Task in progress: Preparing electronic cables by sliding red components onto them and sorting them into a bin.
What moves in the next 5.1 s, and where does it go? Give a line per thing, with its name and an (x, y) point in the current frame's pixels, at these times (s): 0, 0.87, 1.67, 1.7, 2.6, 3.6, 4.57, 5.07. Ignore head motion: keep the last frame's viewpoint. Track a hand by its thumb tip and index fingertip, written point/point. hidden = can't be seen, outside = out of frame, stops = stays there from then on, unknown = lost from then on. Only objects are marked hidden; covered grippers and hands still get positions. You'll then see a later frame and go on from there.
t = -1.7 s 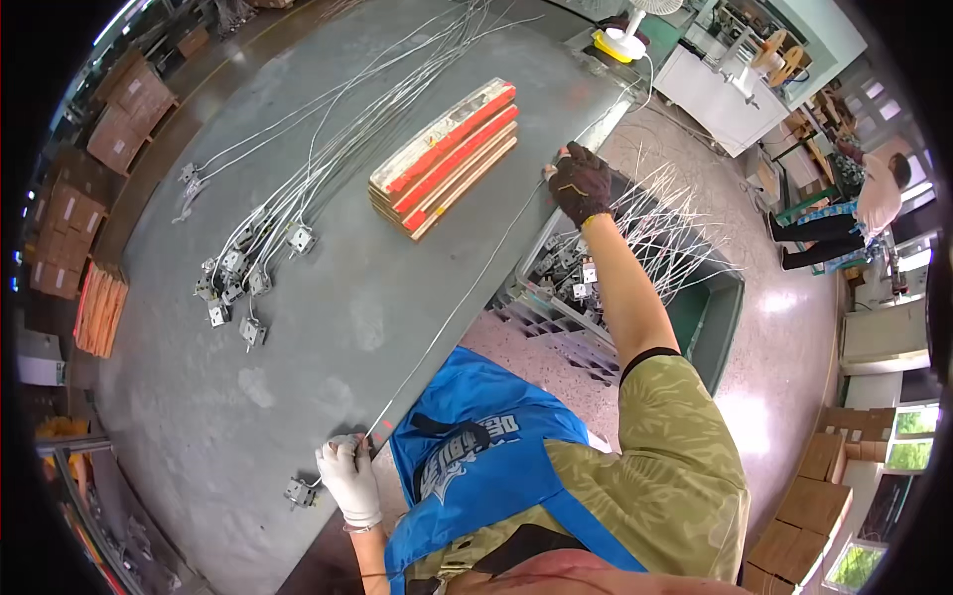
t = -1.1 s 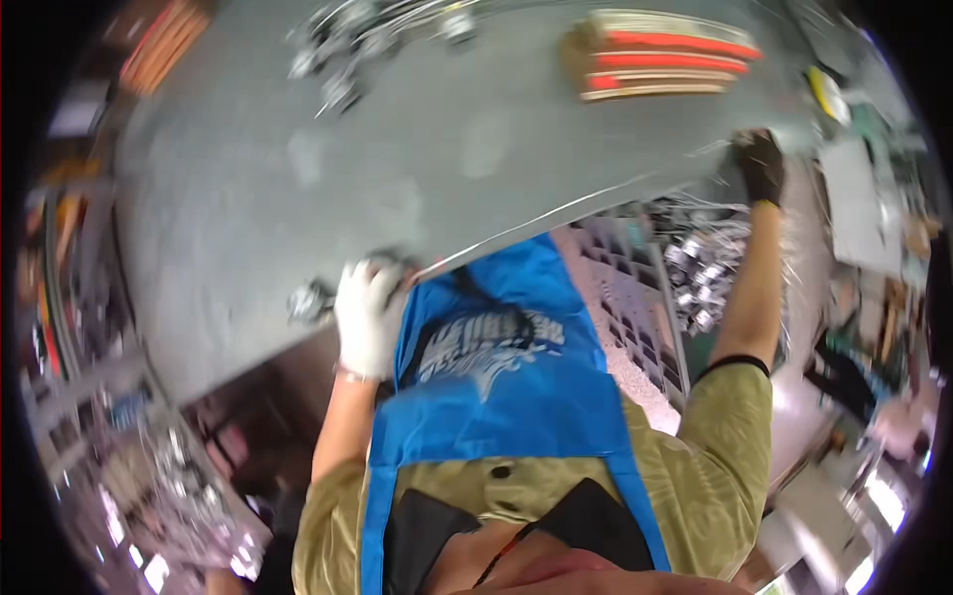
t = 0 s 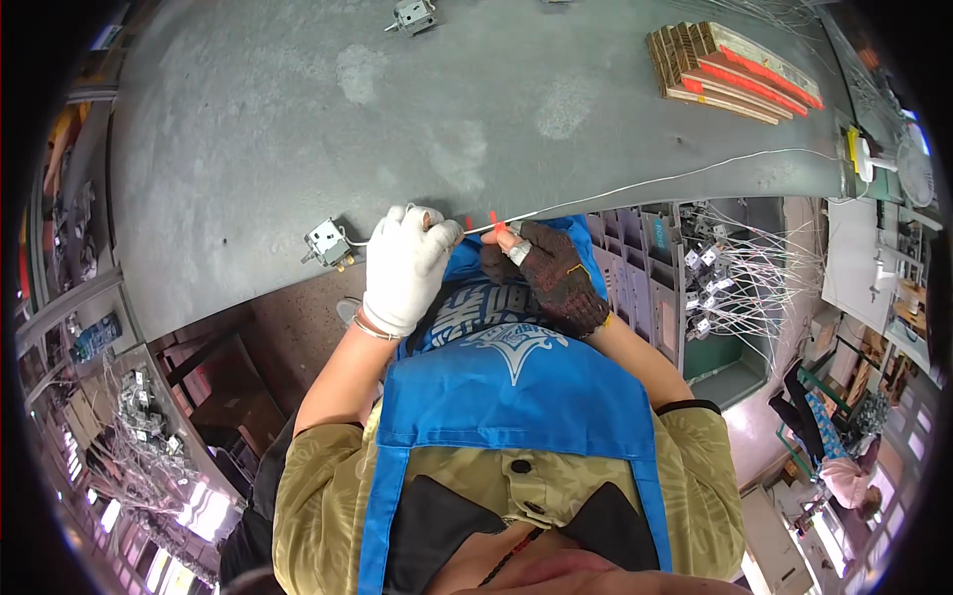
white cable with metal switch block: (573, 202) (572, 212) (565, 220) (565, 220) (714, 209) (622, 195) (671, 202) (760, 212)
left hand: (450, 240)/(453, 232) (446, 244)/(454, 235) (442, 247)/(449, 237) (441, 248)/(448, 238) (460, 222)/(473, 213) (510, 215)/(535, 200) (525, 195)/(565, 174) (683, 216)/(693, 208)
right hand: (506, 236)/(486, 245) (496, 249)/(485, 257) (469, 242)/(454, 261) (469, 243)/(454, 263) (812, 244)/(799, 227) (834, 212)/(820, 188) (868, 271)/(861, 258) (865, 300)/(865, 283)

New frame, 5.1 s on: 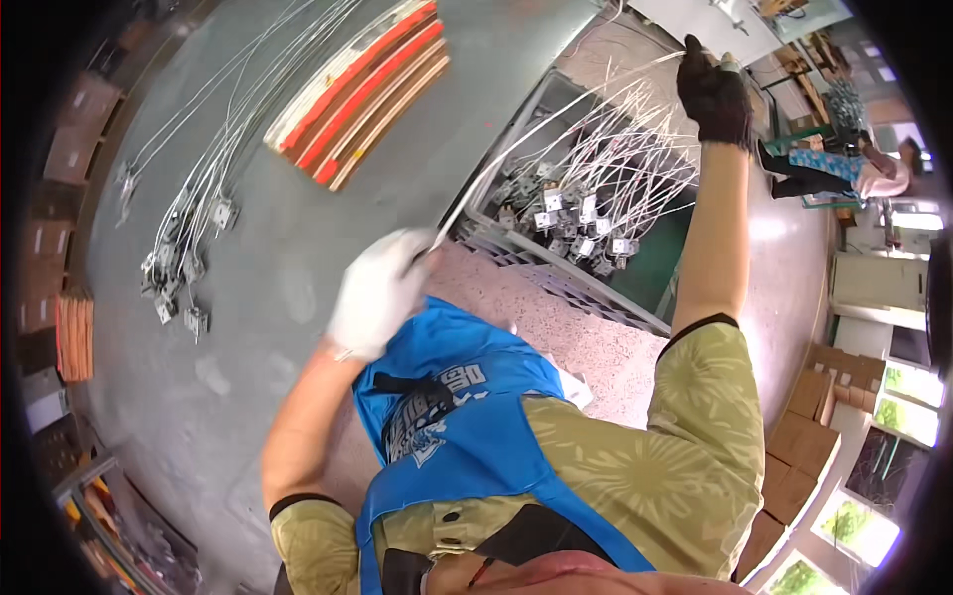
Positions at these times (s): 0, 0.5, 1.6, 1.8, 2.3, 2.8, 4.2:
white cable with metal switch block: hidden hidden (134, 401) (154, 442) (245, 428) (400, 260) (417, 299)
left hand: (429, 259)/(433, 240) (271, 247)/(265, 234) (148, 516)/(136, 507) (171, 558)/(155, 548) outside (312, 416)/(307, 413) (338, 419)/(328, 417)
right hand: (717, 59)/(698, 45) (633, 152)/(614, 154) (237, 83)/(214, 99) (266, 71)/(246, 76) (177, 110)/(150, 126) (543, 40)/(545, 36) (587, 37)/(582, 36)

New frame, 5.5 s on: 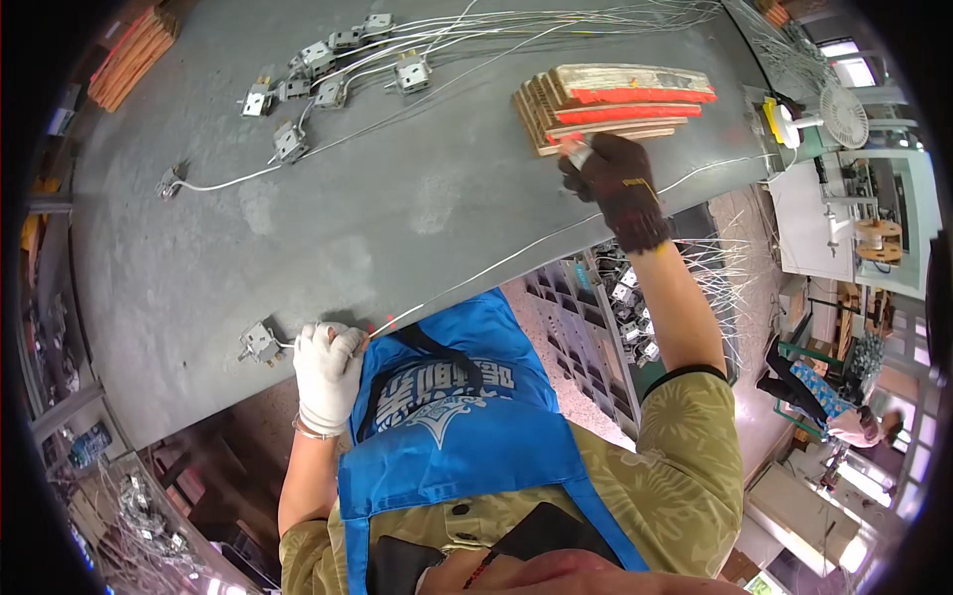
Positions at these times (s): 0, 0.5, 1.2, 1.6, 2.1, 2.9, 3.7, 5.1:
white cable with metal switch block: (499, 263) (472, 281) (473, 297) (471, 296) (472, 296) (470, 297) (466, 299) (460, 291)
small red tape strips: (569, 146) (414, 327) (413, 323) (422, 330) (417, 321) (416, 333) (393, 333) (732, 197)
left hand: (359, 343)/(358, 338) (370, 338)/(369, 331) (368, 344)/(372, 338) (369, 344)/(372, 337) (368, 346)/(372, 337) (369, 344)/(371, 336) (365, 344)/(376, 330) (374, 323)/(386, 306)
right hand: (561, 144)/(562, 157) (418, 335)/(414, 345) (409, 326)/(407, 337) (418, 343)/(420, 342) (412, 326)/(409, 331) (413, 344)/(406, 343) (396, 340)/(382, 345) (722, 208)/(703, 178)

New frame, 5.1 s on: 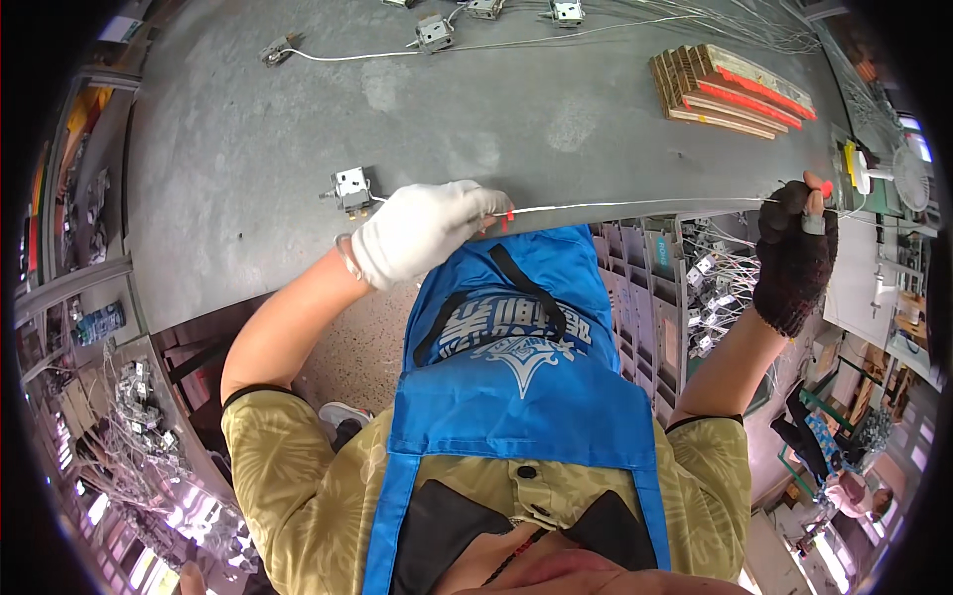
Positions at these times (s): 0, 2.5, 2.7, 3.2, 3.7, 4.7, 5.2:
white cable with metal switch block: (499, 45) (525, 68) (523, 70) (493, 109) (604, 218) (578, 218) (596, 222)
small red tape strips: (825, 189) (792, 240) (739, 169) outside (810, 189) hidden hidden
left hand: (482, 223)/(499, 210) (408, 78)/(380, 68) (424, 91)/(401, 79) (357, 203)/(348, 181) (468, 236)/(467, 230) (471, 234)/(468, 227) (462, 246)/(468, 233)
right hand: (817, 195)/(804, 167) (795, 240)/(777, 225) (744, 175)/(725, 160) (799, 26)/(778, 12) (791, 177)/(789, 176) (778, 190)/(784, 184) (782, 193)/(784, 192)

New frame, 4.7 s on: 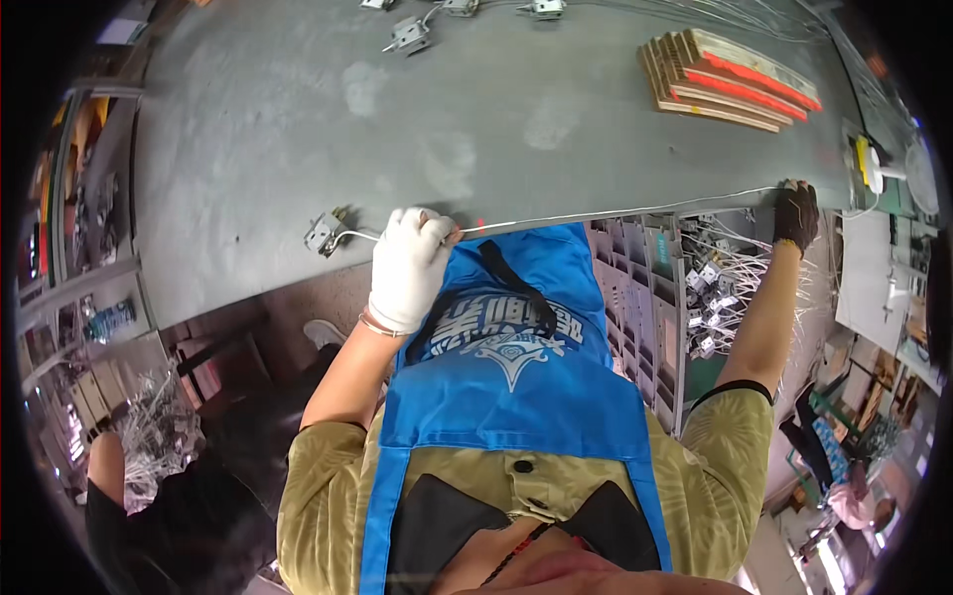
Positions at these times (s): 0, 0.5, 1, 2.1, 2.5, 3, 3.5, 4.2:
white cable with metal switch block: (566, 217) (583, 221) (631, 213) (643, 194) (561, 210) (555, 223) stops
small red tape strips: hidden hidden hidden hidden (560, 238) (489, 234) (489, 234) (473, 247)
left hand: (452, 237)/(449, 229) (444, 248)/(449, 236) (423, 244)/(427, 237) (428, 241)/(428, 237) (443, 241)/(449, 230) (440, 249)/(444, 240) stops
right hand: (784, 186)/(791, 180) (790, 189)/(791, 188) (784, 182)/(787, 183) (781, 175)/(791, 170) (556, 254)/(551, 259) (491, 243)/(472, 251) (487, 244)/(475, 251) (469, 264)/(460, 262)

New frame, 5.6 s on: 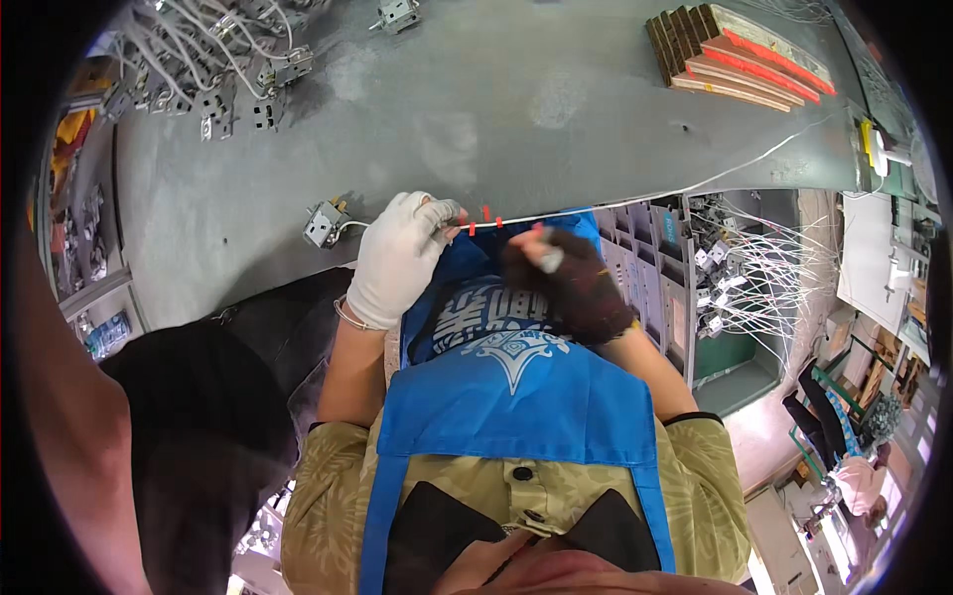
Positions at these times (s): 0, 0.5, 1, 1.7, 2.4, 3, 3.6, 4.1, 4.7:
white cable with metal switch block: (566, 211) (600, 227) (724, 238) (721, 257) (728, 246) (691, 227) (684, 213) (693, 201) (753, 201)
small red tape strips: (536, 229) (770, 198) (823, 255) (820, 285) (831, 271) (824, 235) (830, 216) (837, 207) (915, 310)
left hand: (447, 231)/(455, 217) (478, 234)/(491, 226) (541, 215)/(548, 212) (558, 217)/(565, 214) (589, 214)/(576, 221) (549, 203)/(560, 182) (580, 203)/(598, 185) (579, 192)/(590, 187) (608, 168)/(631, 161)
right hand: (535, 247)/(515, 249) (766, 206)/(751, 183) (815, 262)/(805, 244) (813, 292)/(803, 269) (826, 274)/(816, 257) (821, 241)/(805, 220) (828, 220)/(814, 195) (830, 211)/(817, 185) (916, 310)/(909, 269)

